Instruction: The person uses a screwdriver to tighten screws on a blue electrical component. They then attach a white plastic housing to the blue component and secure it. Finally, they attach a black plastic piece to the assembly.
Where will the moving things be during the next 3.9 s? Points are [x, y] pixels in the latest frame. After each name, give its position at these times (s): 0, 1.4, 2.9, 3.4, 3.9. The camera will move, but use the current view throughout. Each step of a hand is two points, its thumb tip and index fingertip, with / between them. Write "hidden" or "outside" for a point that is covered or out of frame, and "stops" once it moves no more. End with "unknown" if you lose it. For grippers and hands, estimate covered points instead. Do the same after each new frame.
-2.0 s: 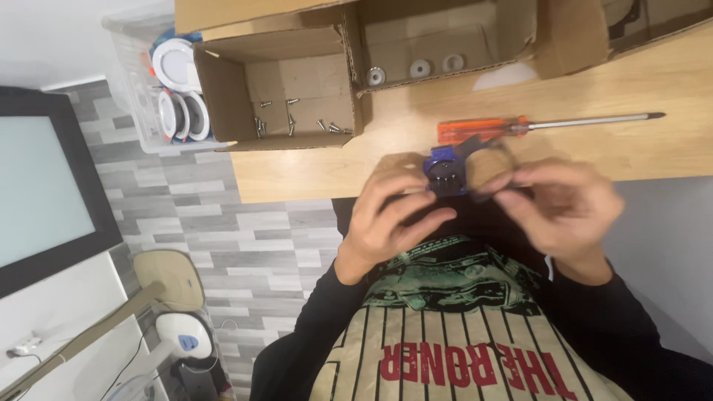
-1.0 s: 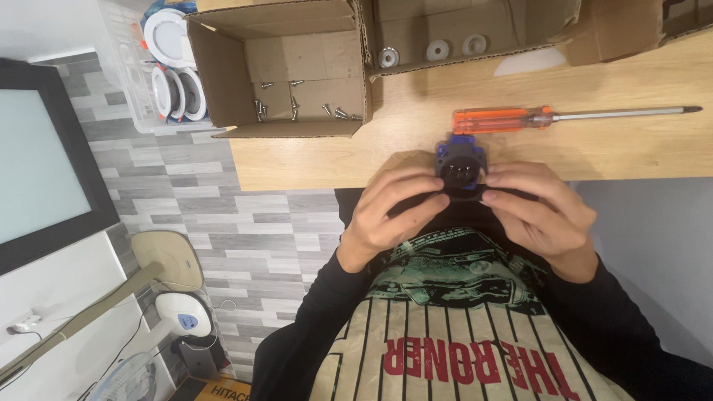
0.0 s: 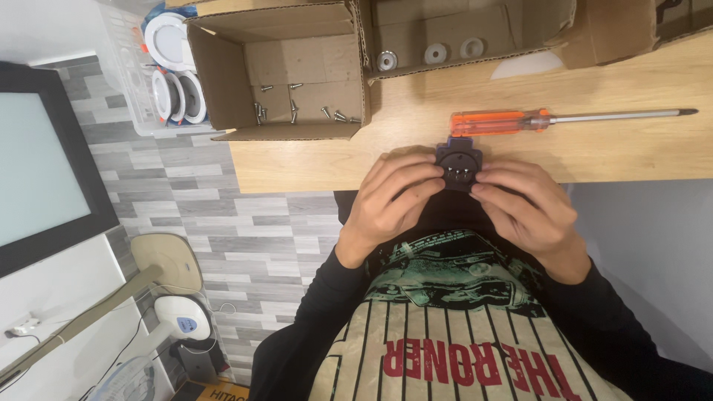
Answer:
blue electrical socket with black core: [458, 167] [458, 169] [455, 173] [449, 177] [409, 202]
black ring gasket: [459, 163] [460, 163] [456, 168] [451, 173] [409, 199]
left hand: [436, 182]/[446, 183] [433, 184]/[437, 187] [460, 196]/[449, 147] [456, 198]/[443, 146] [426, 216]/[407, 170]
right hand: [474, 180]/[470, 185] [482, 184]/[474, 185] outside unknown

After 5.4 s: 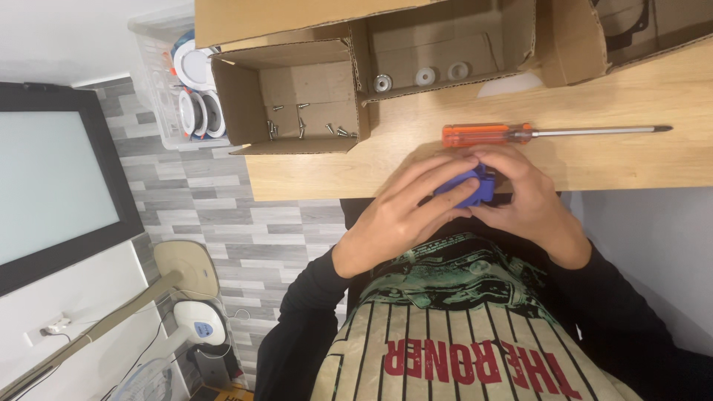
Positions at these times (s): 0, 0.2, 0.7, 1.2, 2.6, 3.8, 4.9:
blue electrical socket with black core: [468, 187] [468, 187] [469, 187] [468, 184] [455, 187] [457, 184] [452, 192]
white plastic housing: hidden hidden hidden hidden [449, 163] [464, 163] [458, 163]
small white plastic cap: [458, 71] [458, 71] [458, 71] [458, 71] hidden [566, 160] [490, 182]
left hand: [471, 210]/[479, 183] [468, 211]/[479, 187] [480, 211]/[483, 186] [479, 209]/[482, 188] [425, 148]/[436, 141] [458, 185]/[447, 153] [443, 196]/[446, 178]
right hand: [456, 191]/[477, 152] [454, 192]/[475, 151] [455, 188]/[474, 146] [458, 192]/[472, 146] [458, 83]/[467, 91] [551, 189]/[568, 151] [490, 189]/[493, 173]

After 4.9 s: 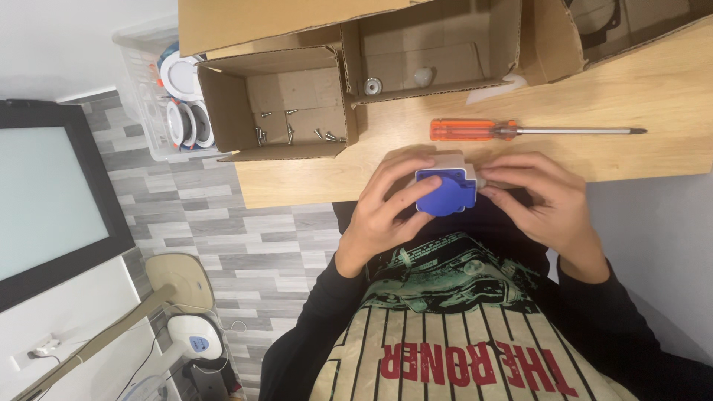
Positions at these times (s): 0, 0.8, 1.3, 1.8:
blue electrical socket with black core: [444, 193] [459, 215] [460, 230] [447, 223]
white plastic housing: [449, 165] [461, 183] [457, 193] [445, 191]
left hand: [436, 197]/[438, 179] [458, 219]/[458, 212] [448, 227]/[461, 237] [439, 230]/[441, 214]
right hand: [481, 188]/[483, 173] [497, 200]/[492, 173] [500, 198]/[479, 192] [481, 160]/[496, 169]

